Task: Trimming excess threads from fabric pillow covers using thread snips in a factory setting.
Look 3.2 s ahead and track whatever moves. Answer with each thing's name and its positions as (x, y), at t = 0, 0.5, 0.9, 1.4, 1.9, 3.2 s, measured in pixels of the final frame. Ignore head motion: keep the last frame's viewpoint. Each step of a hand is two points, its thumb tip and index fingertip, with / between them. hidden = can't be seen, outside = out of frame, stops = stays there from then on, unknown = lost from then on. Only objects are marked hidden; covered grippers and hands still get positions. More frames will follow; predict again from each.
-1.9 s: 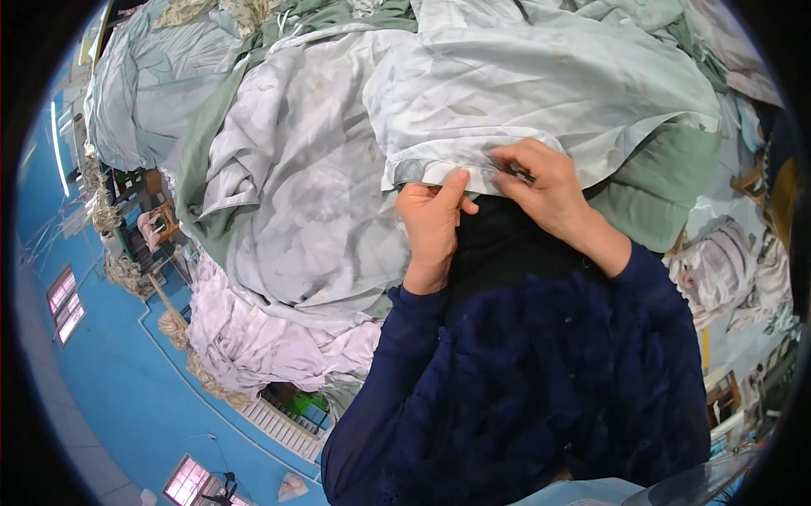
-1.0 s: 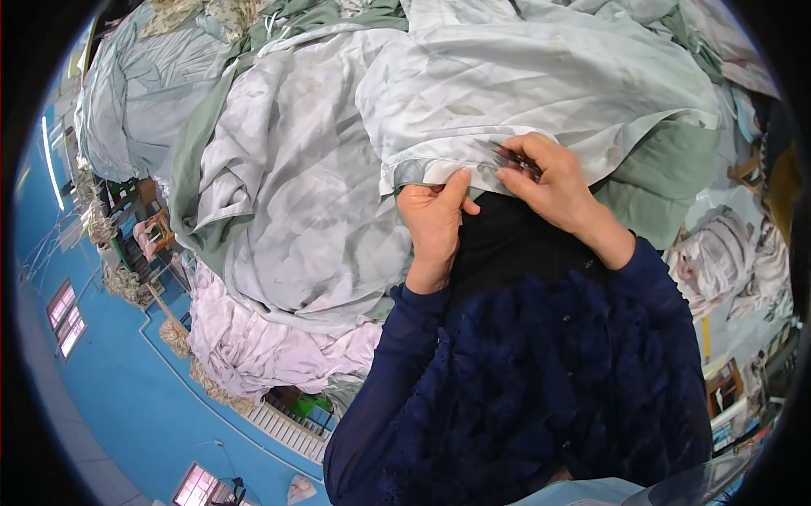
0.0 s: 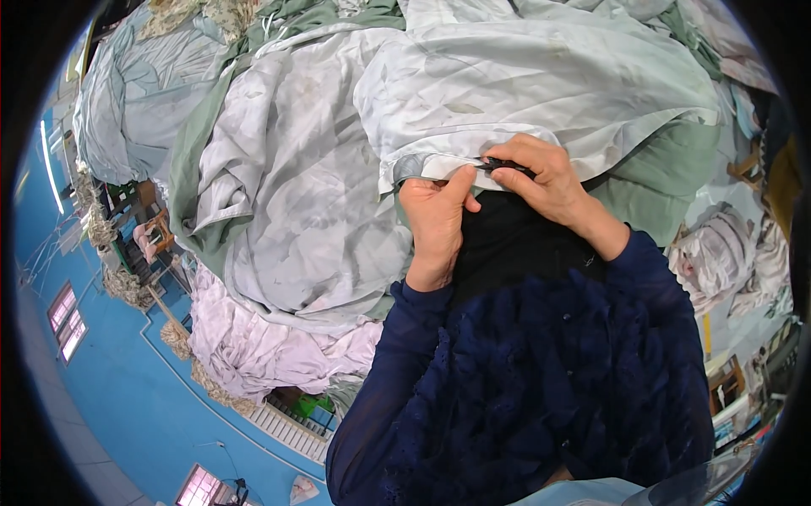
black thread snips: (504, 164) (502, 164) (513, 159) (555, 173) (626, 162) (606, 54)
pale floral and green fabric cover: (532, 92) (533, 94) (534, 94) (524, 96) (514, 96) (527, 85)
left hand: (470, 166)/(468, 165) (471, 167)/(470, 166) (473, 165)/(472, 161) (431, 203)/(414, 189) (376, 173)/(375, 164) (366, 137)/(365, 132)
right hand: (502, 174)/(495, 157) (499, 172)/(493, 161) (505, 169)/(500, 160) (573, 179)/(554, 155) (616, 168)/(611, 151) (587, 57)/(604, 76)

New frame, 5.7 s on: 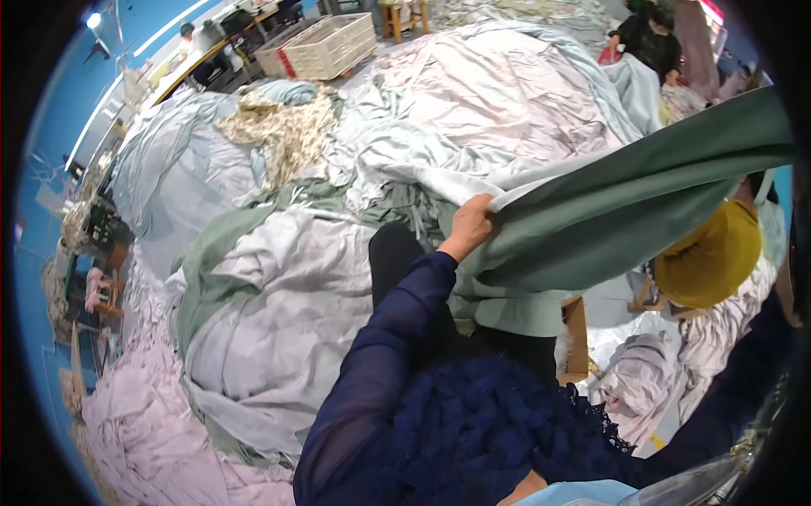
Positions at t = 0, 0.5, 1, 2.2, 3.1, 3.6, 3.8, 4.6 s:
black thread snips: hidden hidden hidden (550, 305) (485, 304) (447, 303) (472, 299) (554, 285)
pale floral and green fabric cover: (589, 215) (594, 204) (467, 246) (438, 260) (456, 268) (453, 263) (452, 261) (455, 256)
left hand: (486, 212)/(491, 199) (397, 95)/(397, 100) (218, 216)/(218, 214) (309, 272)/(305, 267) (342, 286)/(346, 276) (343, 284)/(346, 273) (345, 283)/(347, 273) (333, 261)/(331, 252)

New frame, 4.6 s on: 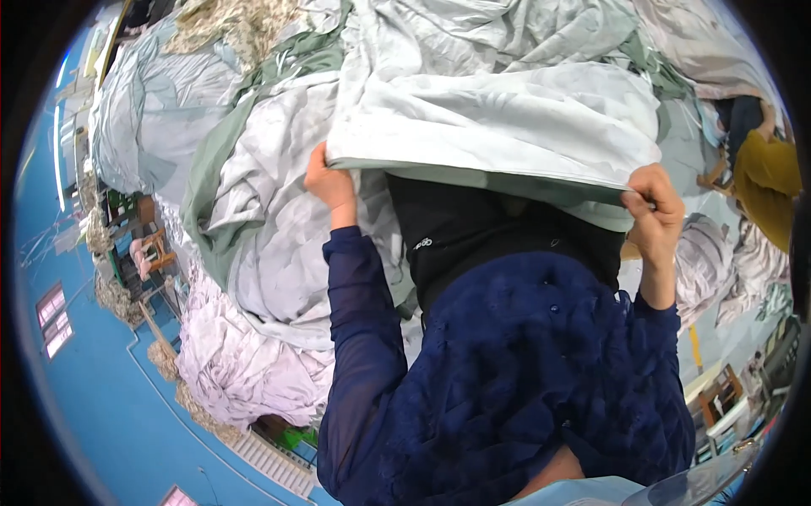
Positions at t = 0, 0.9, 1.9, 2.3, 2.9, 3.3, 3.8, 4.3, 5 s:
black thread snips: (641, 201) (670, 159) (621, 151) (646, 153) (692, 252) (669, 256) (662, 158) (700, 207) (684, 190)
pale floral and green fabric cover: (497, 129) (519, 116) (520, 116) (524, 112) (520, 122) (522, 123) (548, 117) (527, 119) (505, 114)
left hand: (333, 151)/(326, 141) (323, 121)/(320, 123) (364, 124)/(363, 127) (363, 125)/(364, 129) (359, 125)/(360, 132) (355, 124)/(357, 128) (362, 126)/(363, 132) (362, 125)/(364, 129) (354, 132)/(356, 130)
right hand: (628, 198)/(631, 194) (655, 157)/(656, 163) (610, 152)/(620, 137) (627, 152)/(628, 153) (683, 245)/(678, 252) (664, 248)/(665, 249) (651, 157)/(657, 147) (692, 202)/(690, 206) (676, 181)/(685, 160)

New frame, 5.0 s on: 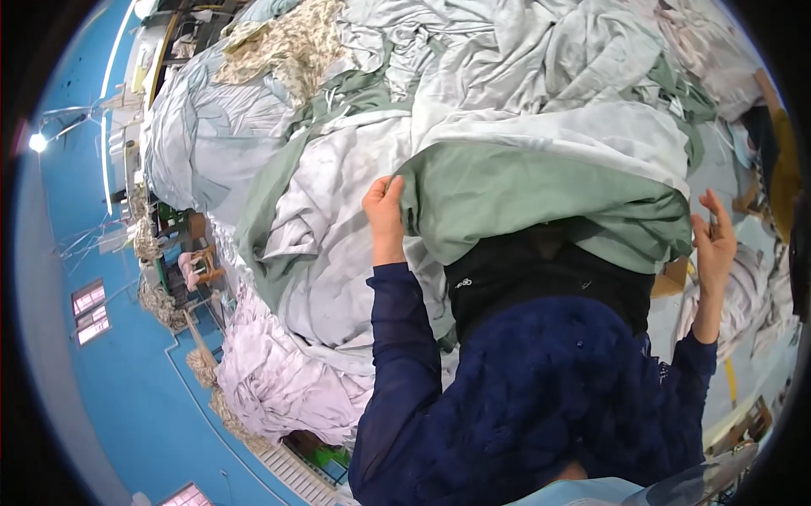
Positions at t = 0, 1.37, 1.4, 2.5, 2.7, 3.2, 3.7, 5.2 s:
black thread snips: (710, 225) (698, 287) (698, 290) (611, 271) (605, 275) (707, 298) (624, 184) hidden
pale floral and green fabric cover: (539, 158) (547, 168) (550, 169) (557, 168) (560, 170) (561, 164) (543, 168) (523, 160)
left hand: (398, 178)/(400, 176) (421, 174)/(420, 176) (419, 174)/(419, 176) (435, 180)/(434, 183) (437, 181)/(436, 183) (429, 177)/(431, 178) (424, 224)/(417, 220) (462, 242)/(464, 232)
right hand: (702, 217)/(710, 193) (688, 283)/(692, 289) (691, 289)/(695, 293) (600, 275)/(604, 274) (590, 286)/(594, 281) (699, 296)/(706, 284) (619, 185)/(616, 150) (649, 125)/(646, 132)

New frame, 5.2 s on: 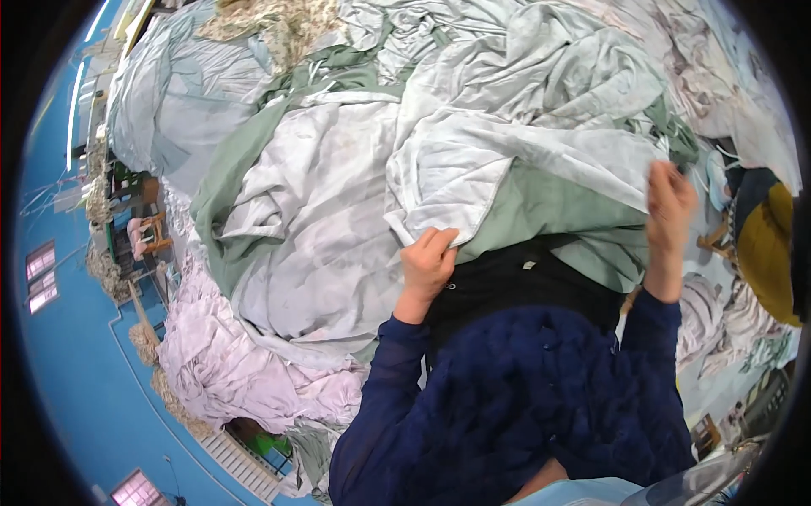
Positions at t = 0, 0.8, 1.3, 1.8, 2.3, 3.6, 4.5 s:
black thread snips: hidden (660, 325) (681, 253) (513, 160) (539, 222) hidden (671, 227)
pale floral and green fabric cover: (526, 171) (571, 181) (555, 178) (521, 161) (501, 166) (506, 168) (554, 148)
left hand: (449, 244)/(454, 234) (445, 226)/(447, 223) (459, 230)/(461, 224) (484, 232)/(486, 225) (496, 242)/(500, 232) (344, 170)/(345, 165) (543, 187)/(539, 176)
right hand: (657, 165)/(651, 171) (654, 317)/(657, 322) (669, 241)/(676, 224) (500, 164)/(509, 160) (531, 230)/(521, 221) (692, 212)/(694, 220) (667, 215)/(660, 211)

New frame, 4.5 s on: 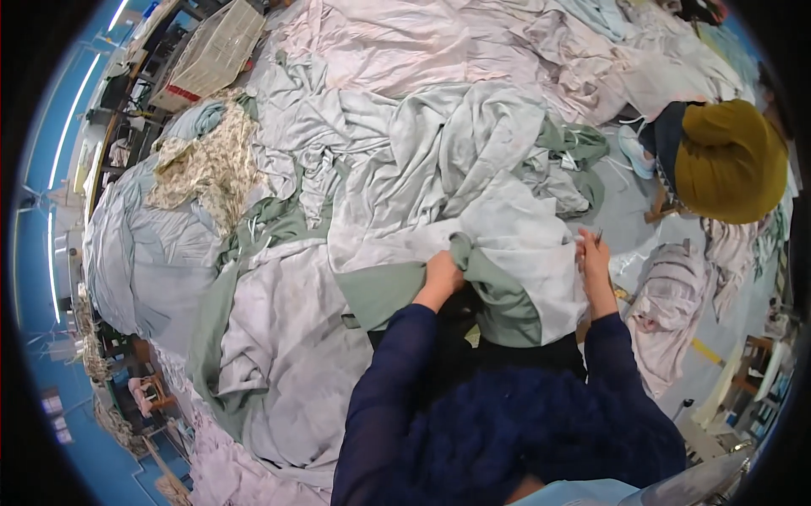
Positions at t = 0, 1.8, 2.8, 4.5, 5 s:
black thread snips: (598, 239) (653, 250) (514, 179) hidden hidden
pale floral and green fabric cover: (463, 234) (175, 194) (237, 395) (259, 426) (259, 426)
green and pale floral fabric cover: hidden hidden (418, 159) (488, 190) (514, 202)
left hand: (466, 272)/(460, 264) (73, 408)/(72, 383) (287, 343)/(267, 341) (435, 204)/(440, 168) unknown
right hand: (589, 232)/(582, 232) (628, 244)/(615, 224) (488, 188)/(481, 188) unknown

